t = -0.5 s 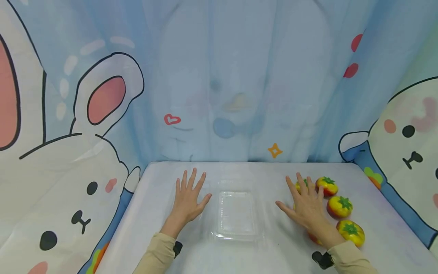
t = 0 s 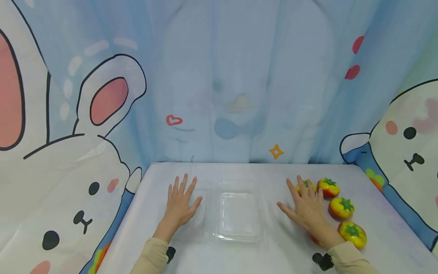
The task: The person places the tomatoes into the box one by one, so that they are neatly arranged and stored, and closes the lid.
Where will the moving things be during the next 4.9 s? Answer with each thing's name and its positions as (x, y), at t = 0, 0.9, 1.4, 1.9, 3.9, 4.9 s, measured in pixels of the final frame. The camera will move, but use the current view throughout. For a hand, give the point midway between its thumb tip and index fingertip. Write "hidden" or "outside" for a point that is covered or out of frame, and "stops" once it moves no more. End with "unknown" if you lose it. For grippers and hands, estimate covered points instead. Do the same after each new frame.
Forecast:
yellow-red tomato: (328, 188) (328, 188) (328, 188) (328, 188) (323, 186) (278, 166)
left hand: (211, 186) (191, 195) (188, 201) (189, 203) (185, 206) (185, 207)

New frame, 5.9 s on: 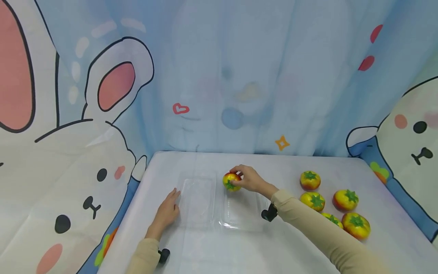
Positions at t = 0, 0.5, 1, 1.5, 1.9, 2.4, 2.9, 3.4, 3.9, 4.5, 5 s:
yellow-red tomato: (310, 180) (310, 180) (310, 180) (310, 180) (310, 180) (310, 180) (310, 180) (309, 180) (307, 178) (276, 169) (249, 181)
right hand: (243, 176) (243, 177) (244, 178) (246, 176) (256, 169) (291, 159) (318, 166) (320, 173) (316, 170) (285, 162) (260, 175)

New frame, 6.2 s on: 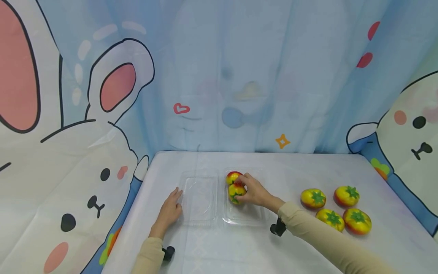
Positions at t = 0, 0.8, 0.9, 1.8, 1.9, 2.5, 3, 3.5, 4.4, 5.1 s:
yellow-red tomato: (313, 199) (313, 199) (313, 199) (313, 199) (313, 199) (313, 202) (311, 201) (299, 185) (253, 186) (241, 204)
right hand: (247, 190) (248, 189) (249, 189) (300, 171) (307, 175) (320, 190) (319, 192) (308, 177) (265, 179) (253, 195)

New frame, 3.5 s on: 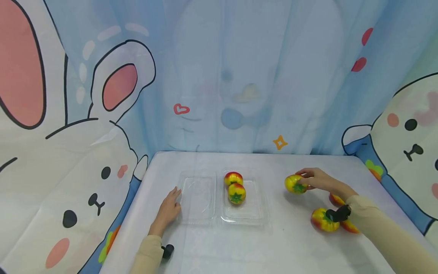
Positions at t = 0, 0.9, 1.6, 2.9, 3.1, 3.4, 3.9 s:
yellow-red tomato: (296, 184) (251, 185) (239, 203) (238, 209) stops
right hand: (305, 177) (263, 178) (251, 194) (251, 201) (251, 199) (256, 192) (288, 174)

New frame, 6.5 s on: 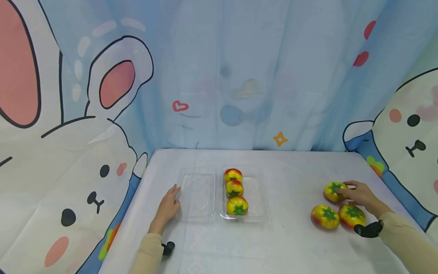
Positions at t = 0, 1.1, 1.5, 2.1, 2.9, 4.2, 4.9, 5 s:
yellow-red tomato: (335, 192) (299, 173) (267, 169) (250, 177) (251, 180) stops
right hand: (349, 185) (310, 167) (279, 165) (262, 172) (263, 175) (269, 175) (326, 195) (333, 199)

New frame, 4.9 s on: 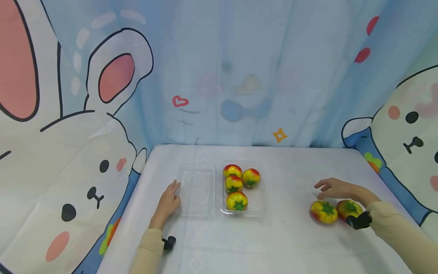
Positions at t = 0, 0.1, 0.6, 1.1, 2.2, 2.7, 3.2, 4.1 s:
yellow-red tomato: (350, 211) (350, 211) (353, 210) (356, 209) (268, 184) (255, 191) stops

